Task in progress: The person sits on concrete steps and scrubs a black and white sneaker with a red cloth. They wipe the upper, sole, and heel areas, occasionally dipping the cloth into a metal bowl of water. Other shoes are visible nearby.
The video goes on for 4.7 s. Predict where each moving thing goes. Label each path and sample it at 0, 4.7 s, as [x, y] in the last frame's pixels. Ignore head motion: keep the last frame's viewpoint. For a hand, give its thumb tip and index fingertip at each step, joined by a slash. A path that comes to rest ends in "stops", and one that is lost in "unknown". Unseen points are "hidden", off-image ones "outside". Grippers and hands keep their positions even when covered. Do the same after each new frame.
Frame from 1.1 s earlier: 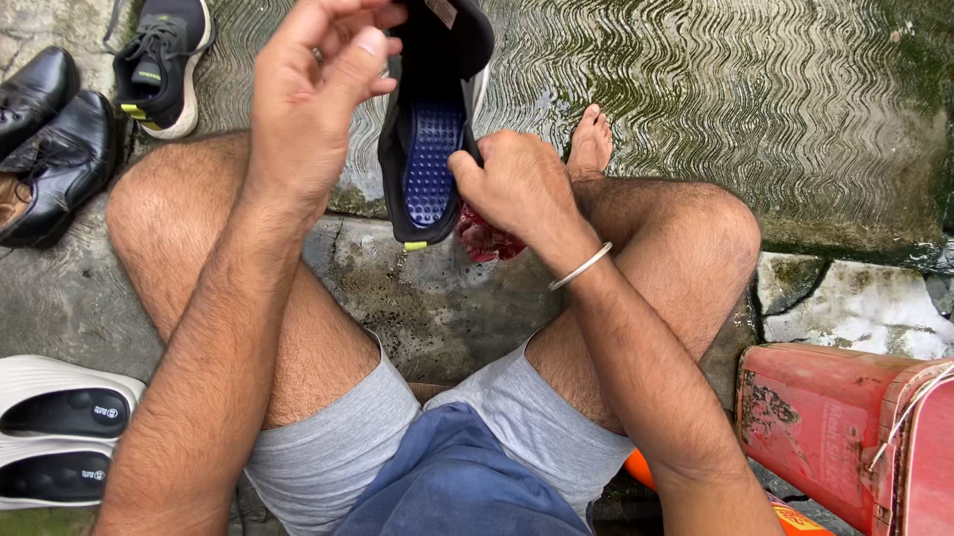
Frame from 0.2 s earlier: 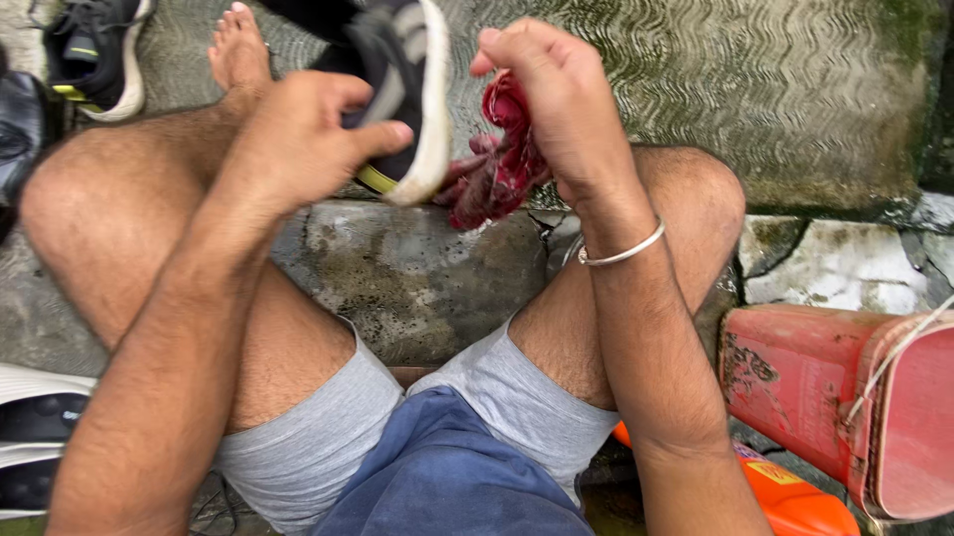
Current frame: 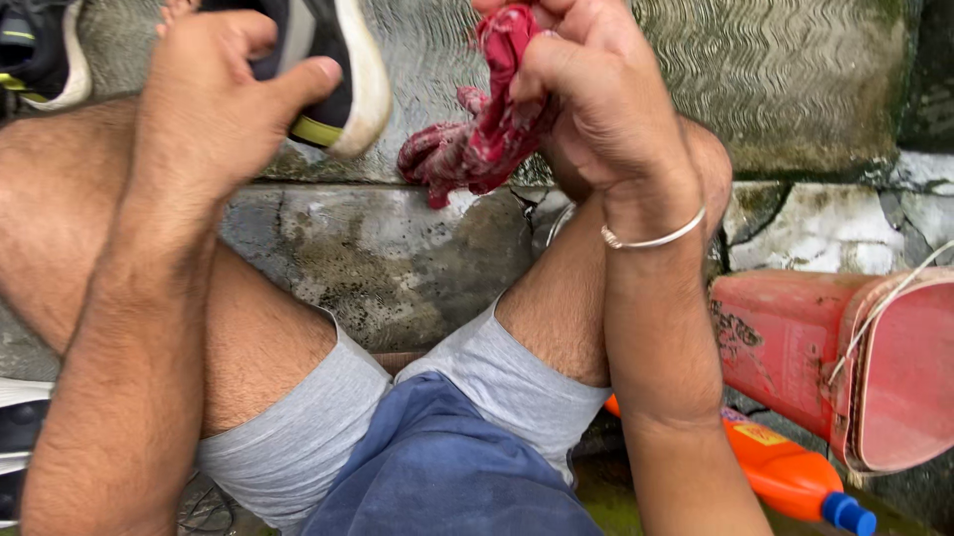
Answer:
red patterned cloth: [484, 122] [541, 250]
right hand: [517, 62]/[497, 32] [589, 196]/[569, 216]

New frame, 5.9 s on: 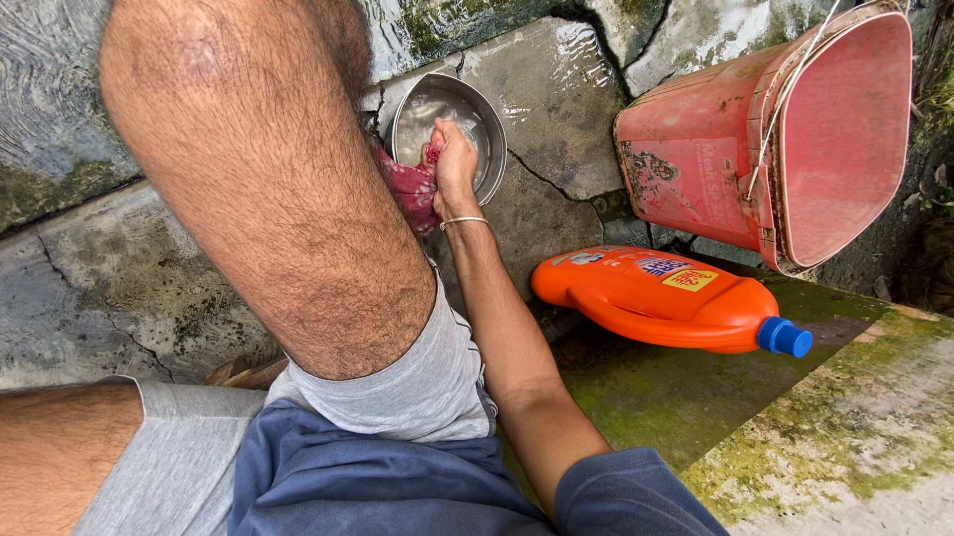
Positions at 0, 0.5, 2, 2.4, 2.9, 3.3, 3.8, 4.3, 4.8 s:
red patterned cloth: [413, 186] [450, 243] [314, 214] [313, 196] outside outside outside outside outside
right hand: [442, 119]/[440, 143] [460, 189]/[461, 209] [432, 196]/[435, 208] [438, 125]/[440, 133] outside outside outside outside unknown

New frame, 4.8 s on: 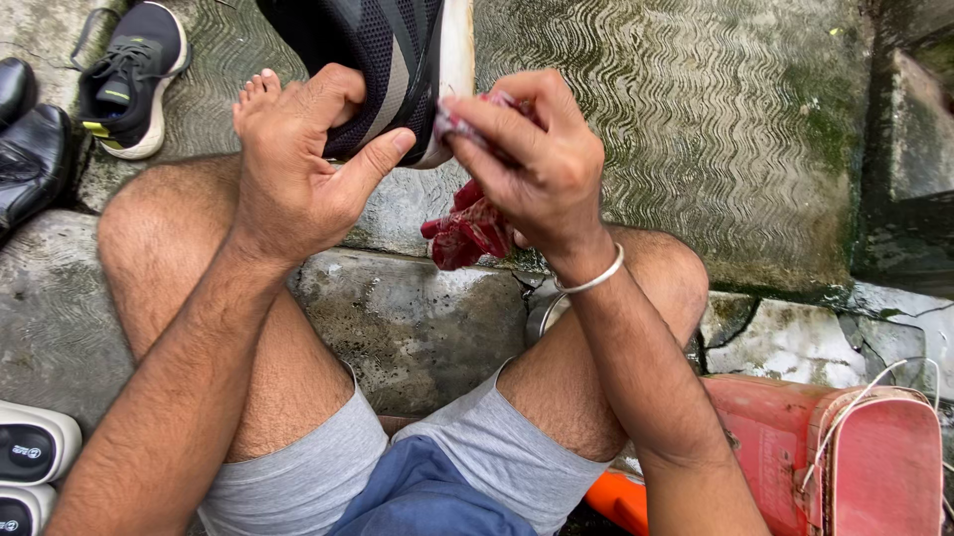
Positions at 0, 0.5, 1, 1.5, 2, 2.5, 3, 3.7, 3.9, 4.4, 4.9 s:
black and white sneaker with grey stripes: [391, 67] [388, 74] [390, 73] [380, 67] [395, 73] [363, 64] [369, 71] [386, 71] [412, 80] [410, 62] [396, 71]
red patterned cloth: [474, 208] [472, 208] [469, 202] [471, 216] [474, 197] [470, 211] [464, 186] [470, 217] [493, 181] [543, 148] [521, 149]
left hand: [410, 139]/[362, 126] [408, 141]/[382, 119] [415, 151]/[389, 126] [399, 139]/[367, 129] [407, 156]/[379, 137] [379, 105]/[357, 85] [373, 104]/[350, 91] [389, 131]/[372, 119] [410, 136]/[389, 127] [417, 179]/[398, 65] [424, 184]/[405, 78]
right hand: [449, 128]/[454, 99] [464, 117]/[462, 97] [465, 115]/[466, 100] [450, 131]/[453, 109] [465, 114]/[465, 100] [444, 116]/[448, 95] [464, 98]/[463, 90] [464, 135]/[462, 123] [497, 71]/[501, 55] [590, 63]/[569, 66] [585, 80]/[564, 80]

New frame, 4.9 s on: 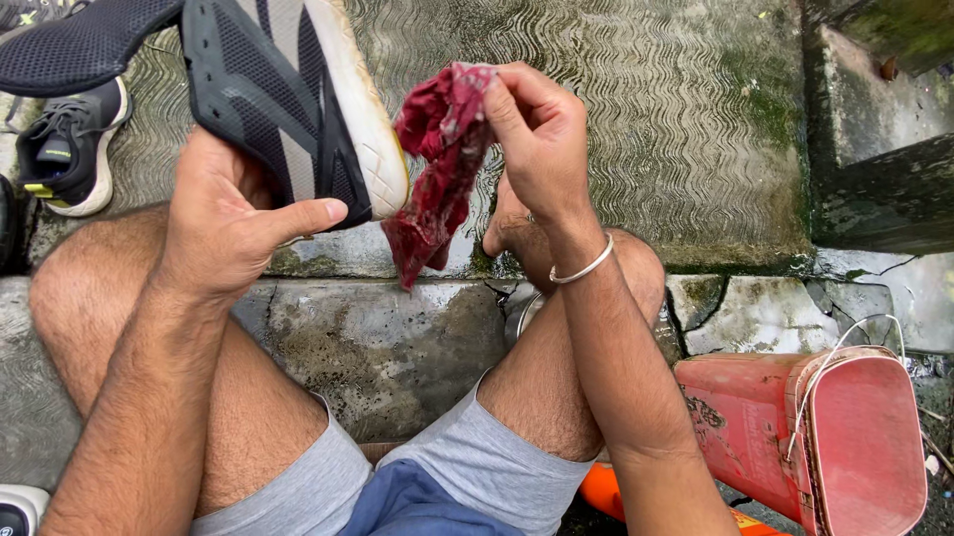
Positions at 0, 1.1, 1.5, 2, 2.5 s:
black and white sneaker with grey stripes: [291, 104] [300, 127] [320, 126] [311, 122] [320, 130]
red patterned cloth: [440, 161] [407, 229] [362, 203] [409, 232] [413, 161]
left hand: [341, 211]/[304, 110] [315, 206]/[284, 102] [308, 207]/[299, 108] [310, 208]/[299, 114] [306, 220]/[284, 110]
right hand: [487, 87]/[469, 89] [404, 196]/[395, 176] [356, 170]/[349, 148] [374, 138]/[370, 124] [408, 108]/[401, 90]

